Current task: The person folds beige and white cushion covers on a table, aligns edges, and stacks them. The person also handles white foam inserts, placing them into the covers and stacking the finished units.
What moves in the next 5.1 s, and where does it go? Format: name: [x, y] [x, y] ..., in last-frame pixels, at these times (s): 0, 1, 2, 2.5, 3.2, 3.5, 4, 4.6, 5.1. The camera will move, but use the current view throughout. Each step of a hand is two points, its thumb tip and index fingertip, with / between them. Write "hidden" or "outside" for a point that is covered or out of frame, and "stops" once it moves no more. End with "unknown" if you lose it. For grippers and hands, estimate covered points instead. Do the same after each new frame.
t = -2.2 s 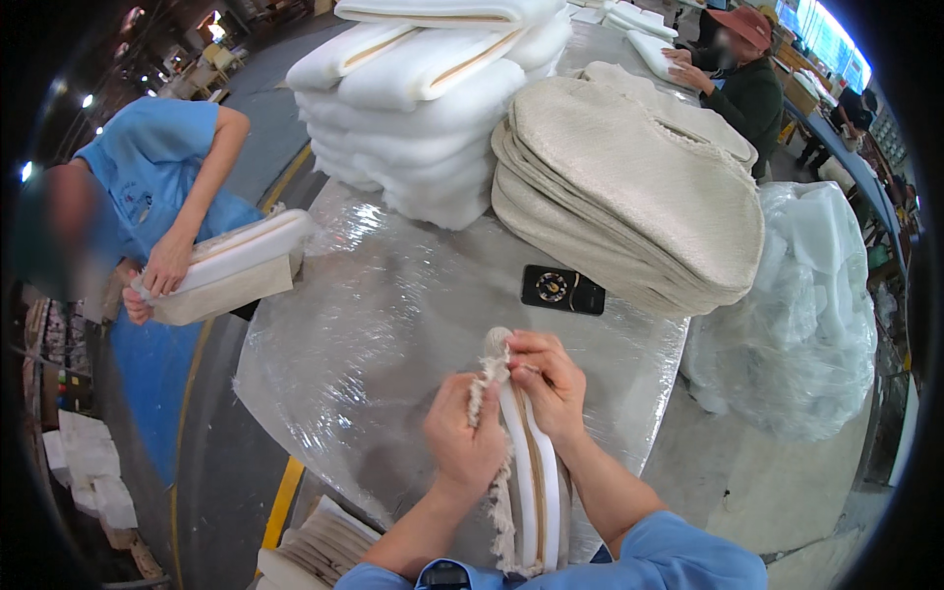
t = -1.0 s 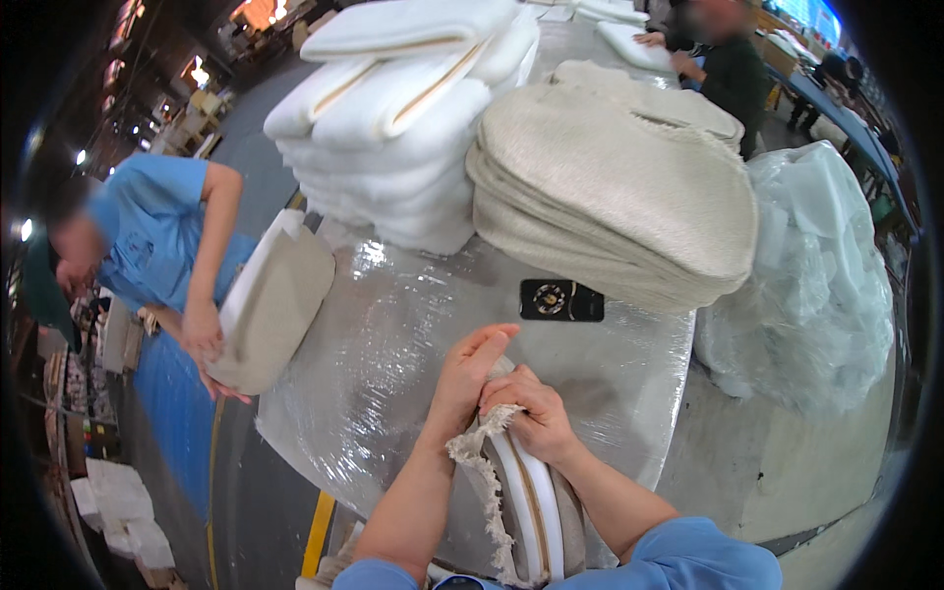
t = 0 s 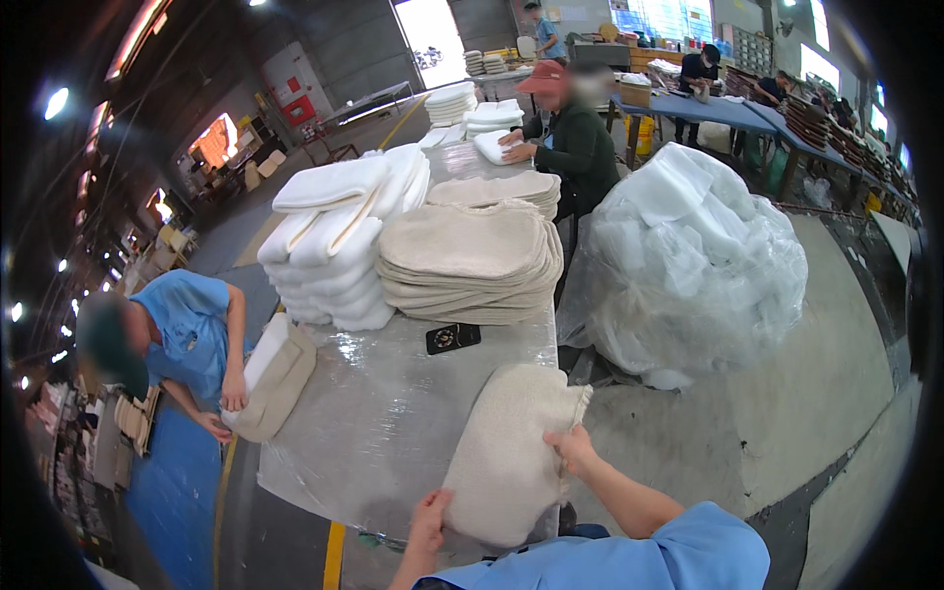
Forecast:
beige covered cushion with white foam insert: [510, 454] [478, 474] [505, 540] [508, 537] [510, 535] [508, 535] [489, 521] [498, 518] [488, 433]
left hand: [448, 487]/[450, 488] [372, 483]/[386, 485] [435, 552]/[420, 536] [498, 501]/[487, 490] [491, 480]/[491, 484] [491, 479]/[489, 481] [413, 548]/[424, 540] [420, 528]/[407, 519] [402, 492]/[434, 491]
right hand: [543, 436]/[553, 424] [546, 392]/[539, 404] [550, 505]/[573, 473] [541, 473]/[553, 467] [526, 479]/[534, 482] [524, 475]/[532, 475] [559, 487]/[555, 494] [589, 487]/[582, 480] [538, 496]/[544, 442]

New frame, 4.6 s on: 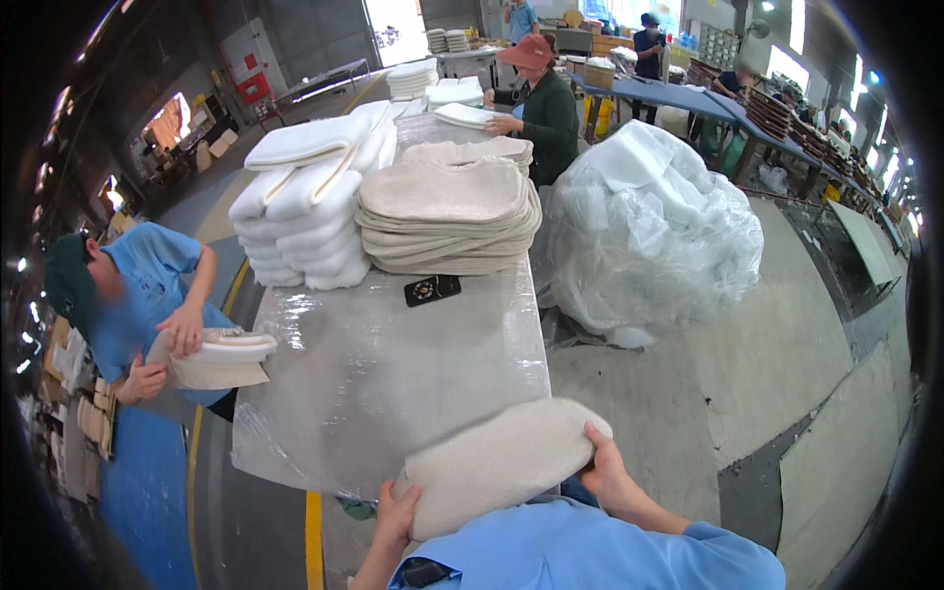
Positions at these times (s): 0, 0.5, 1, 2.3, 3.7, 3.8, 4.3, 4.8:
beige covered cushion with white foam insert: [499, 465] [503, 355] [497, 440] [513, 483] [512, 440] [515, 448] [509, 454] [507, 457]
left hand: [418, 486]/[399, 480] [397, 446]/[428, 443] [458, 457]/[456, 468] [464, 449]/[459, 445] [477, 486]/[477, 468] [492, 492]/[491, 475] [472, 462]/[475, 450] [459, 472]/[467, 460]
right hand: [587, 421]/[576, 418] [561, 412]/[556, 361] [525, 478]/[477, 472] [496, 417]/[500, 417] [494, 485]/[485, 462] [497, 492]/[491, 466] [485, 461]/[484, 443] [517, 444]/[514, 436]

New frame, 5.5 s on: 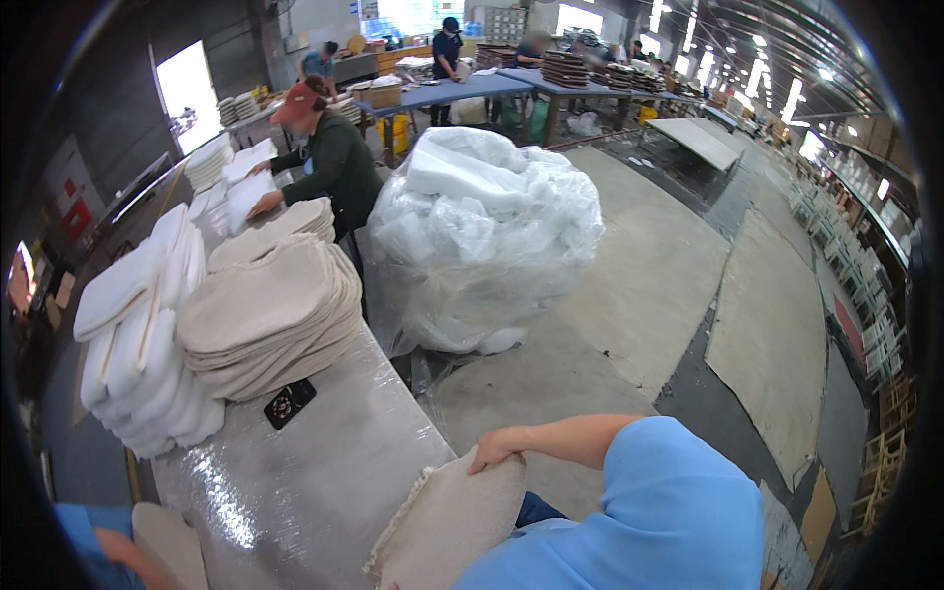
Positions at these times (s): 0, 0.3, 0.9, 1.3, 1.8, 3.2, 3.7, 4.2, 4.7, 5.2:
beige covered cushion with white foam insert: [447, 519] [440, 520] [372, 507] [388, 508] [398, 517] [400, 523] [399, 514] [402, 516] [405, 524] [408, 521]
left hand: [399, 557]/[396, 544] [389, 562]/[387, 551] [286, 463]/[259, 451] [413, 513]/[377, 496] [419, 534]/[391, 510] [383, 549]/[357, 537] [381, 547]/[355, 532] [368, 527]/[352, 510] [362, 527]/[358, 510] [394, 527]/[363, 507]
right hand: [466, 477]/[480, 458] [452, 461]/[467, 459] [464, 532]/[463, 537] [467, 506]/[464, 505] [441, 501]/[444, 498] [421, 541]/[404, 533] [415, 555]/[393, 545] [454, 558]/[425, 554] [429, 581]/[401, 578] [476, 571]/[453, 570]

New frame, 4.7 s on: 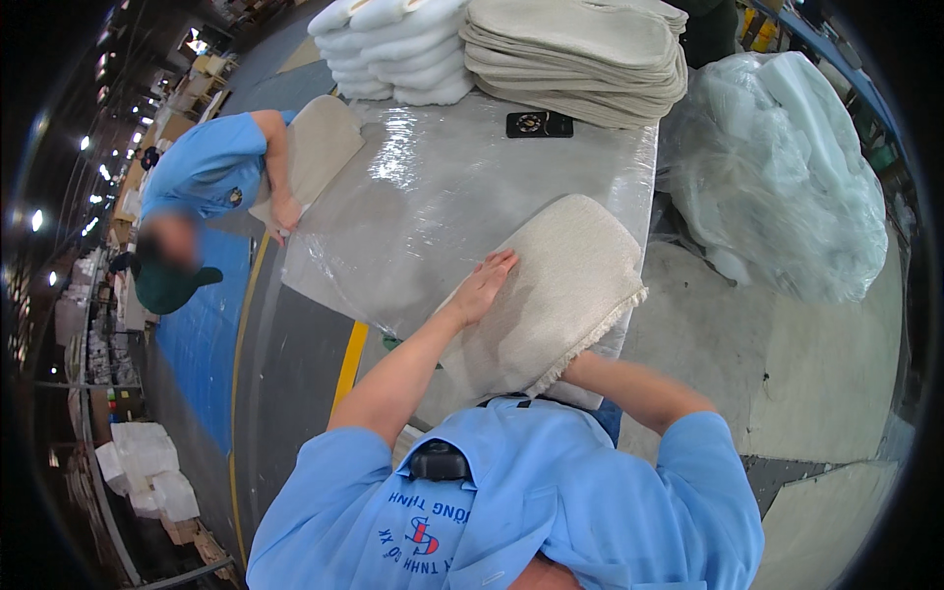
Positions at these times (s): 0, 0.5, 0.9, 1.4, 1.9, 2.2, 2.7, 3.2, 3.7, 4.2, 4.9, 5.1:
beige covered cushion with white foam insert: [538, 302] [543, 303] [546, 303] [542, 293] [545, 285] [547, 286] [549, 284] [554, 285] [563, 287] [561, 293] [540, 293] [540, 296]
left hand: [506, 268]/[515, 255] [527, 295]/[523, 256] [591, 265]/[594, 227] [568, 354]/[576, 294] [557, 316]/[562, 306] [575, 339]/[587, 325] [528, 291]/[525, 260] [543, 276]/[545, 251] [601, 252]/[613, 228] [603, 252]/[614, 223] [569, 317]/[571, 271] [554, 357]/[558, 310]
right hand: [495, 363]/[480, 339] [534, 397]/[521, 376] [571, 364]/[574, 340] [567, 357]/[570, 347] [556, 342]/[554, 320] [531, 346]/[522, 329] [552, 322]/[549, 295] [561, 320]/[564, 287] [566, 326]/[575, 288] [568, 326]/[578, 282] [599, 352]/[597, 325] [631, 292]/[634, 264]

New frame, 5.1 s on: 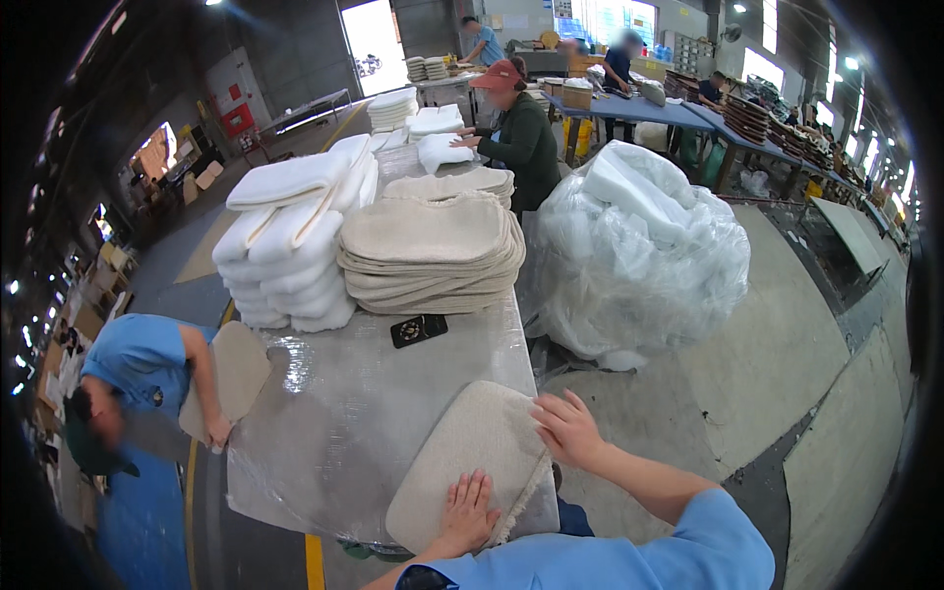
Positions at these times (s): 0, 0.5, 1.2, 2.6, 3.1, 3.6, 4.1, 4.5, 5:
left hand: [502, 509]/[488, 473] [453, 548]/[448, 522] [391, 509]/[399, 498] [466, 532]/[451, 501] [467, 527]/[454, 496] [470, 468]/[450, 447] [461, 526]/[441, 506] [450, 516]/[428, 499] [448, 503]/[419, 490]
right hand: [540, 434]/[532, 413] [475, 430]/[468, 401] [437, 534]/[414, 500] [468, 454]/[455, 422] [468, 453]/[457, 420] [466, 451]/[454, 421] [468, 454]/[454, 426] [439, 521]/[414, 496] [475, 429]/[459, 402]

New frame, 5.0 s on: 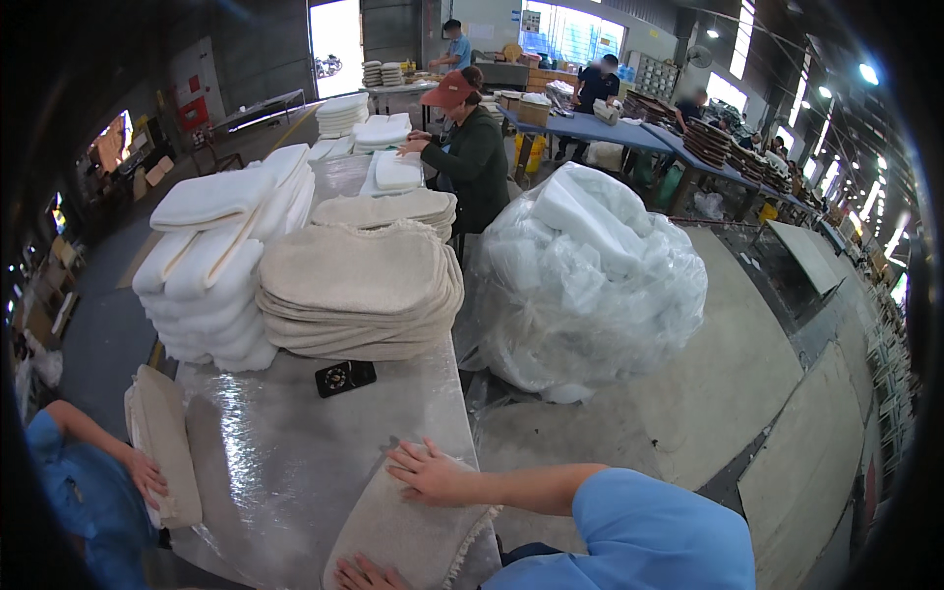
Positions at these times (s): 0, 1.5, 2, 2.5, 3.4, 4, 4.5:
beige covered cushion with white foam insert: [410, 525] [413, 525] [409, 529] [405, 529] [407, 503] stops
left hand: [386, 568]/[355, 555] [402, 550]/[374, 531] outside [343, 578]/[341, 567] [327, 554]/[339, 542] [372, 536]/[342, 517] [390, 493]/[367, 470]
right hand: [406, 496]/[386, 467] [395, 508]/[378, 483] [393, 512]/[375, 488] unknown

